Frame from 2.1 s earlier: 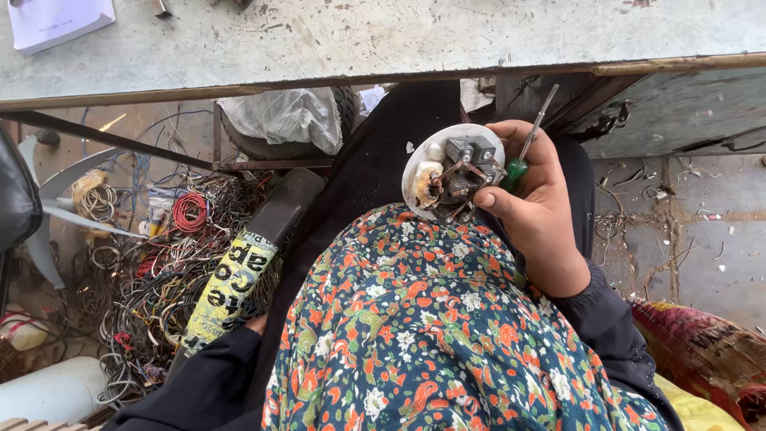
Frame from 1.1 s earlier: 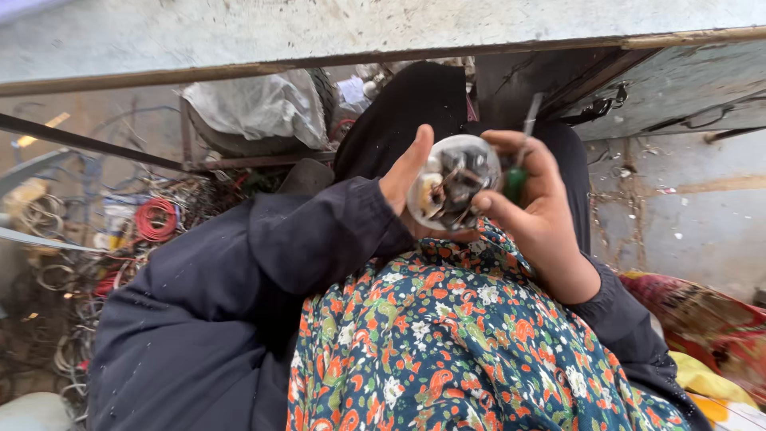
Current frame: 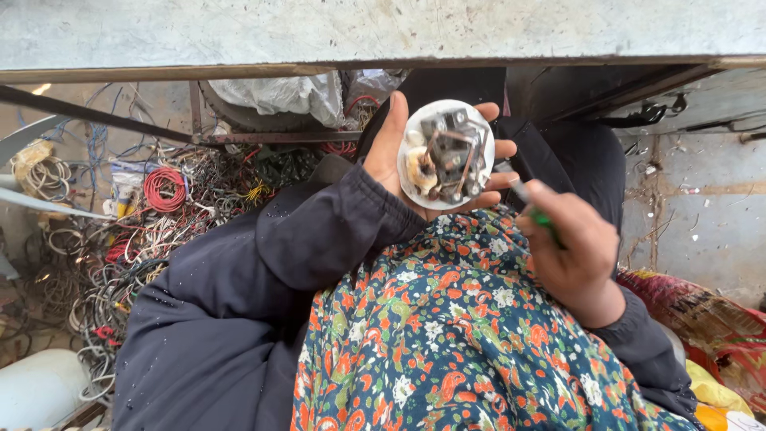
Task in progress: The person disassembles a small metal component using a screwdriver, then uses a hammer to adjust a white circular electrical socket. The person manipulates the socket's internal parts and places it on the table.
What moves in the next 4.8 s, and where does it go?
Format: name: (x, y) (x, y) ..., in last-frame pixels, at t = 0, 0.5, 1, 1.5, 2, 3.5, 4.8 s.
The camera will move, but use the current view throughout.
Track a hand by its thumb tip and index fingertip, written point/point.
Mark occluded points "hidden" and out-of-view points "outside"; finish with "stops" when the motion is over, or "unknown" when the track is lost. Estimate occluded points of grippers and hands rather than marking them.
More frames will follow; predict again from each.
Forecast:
white round electrical socket: (446, 154) (479, 178) (517, 157) (520, 166) (529, 175) outside outside
small green-handled screwdriver: (530, 206) (525, 205) (573, 149) (590, 162) (600, 161) outside outside
left hand: (389, 90)/(489, 111) (475, 170)/(463, 133) (488, 186)/(478, 123) (487, 197)/(483, 145) (490, 213)/(485, 162) (664, 10)/outside outside
right hand: (523, 216)/(531, 187) (485, 226)/(517, 188) (559, 185)/(562, 156) (571, 196)/(577, 169) (578, 199)/(585, 165) outside outside

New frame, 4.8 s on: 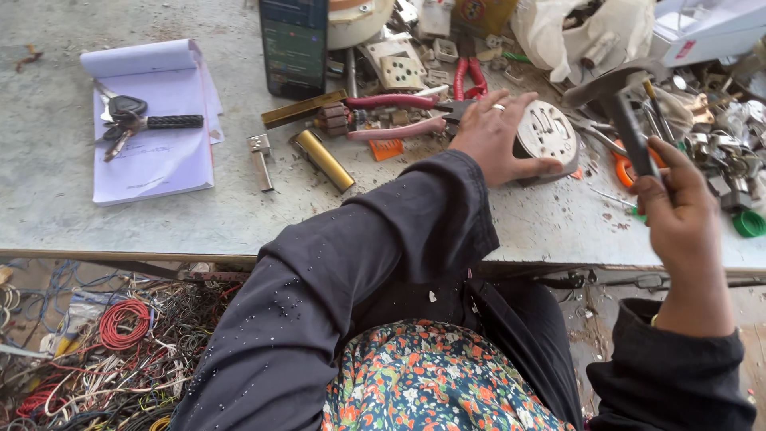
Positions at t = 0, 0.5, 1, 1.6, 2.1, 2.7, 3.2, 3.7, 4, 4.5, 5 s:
white round electrical socket: (546, 133) (544, 136) (544, 134) (544, 137) (547, 137) (546, 136) (573, 135) (552, 145) (551, 141) stops
dark-handled claw hammer: (630, 134) (641, 149) (666, 157) outside outside (641, 210) (638, 210) stops
left hand: (556, 171)/(530, 96) (555, 174)/(528, 98) (554, 173)/(529, 95) (552, 176)/(528, 98) (554, 176)/(533, 97) (548, 163)/(526, 99) (548, 148)/(547, 131) (547, 176)/(529, 153) (546, 166)/(541, 104) (545, 163)/(533, 109) (537, 169)/(526, 108)
right hand: (648, 179)/(662, 145) (643, 202)/(661, 159) (652, 210)/(667, 178) (711, 205)/(713, 189) (673, 215)/(724, 174) (624, 221)/(652, 191) (620, 222)/(648, 195) (619, 222)/(644, 193) (618, 223)/(645, 191) (618, 227)/(645, 195) (610, 229)/(642, 194)

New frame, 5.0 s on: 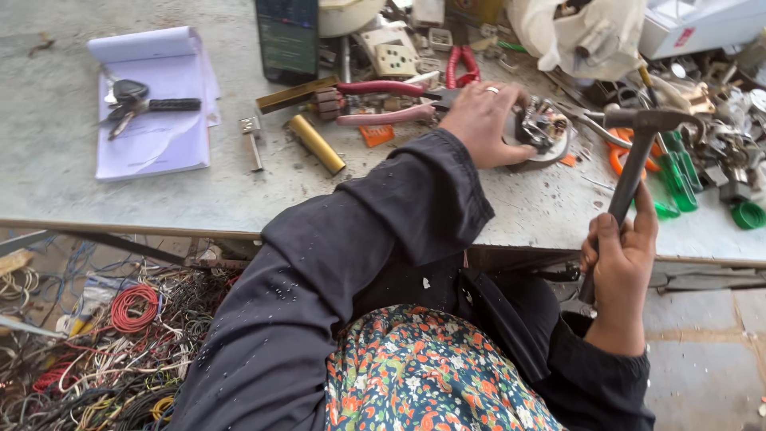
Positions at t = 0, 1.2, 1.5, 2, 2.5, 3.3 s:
white round electrical socket: (540, 128) (531, 127) (527, 129) (526, 127) (537, 115) (524, 101)
dark-handled claw hammer: (622, 198) (638, 156) (608, 164) (637, 163) (604, 145) (582, 170)
left hand: (529, 156)/(519, 97) (523, 156)/(511, 92) (520, 156)/(510, 90) (521, 154)/(508, 86) (528, 146)/(521, 79) (501, 96)/(510, 67)
right hand: (601, 215)/(635, 181) (626, 206)/(665, 160) (606, 199)/(642, 156) (616, 201)/(643, 169) (600, 182)/(616, 142) (609, 122)/(597, 115)

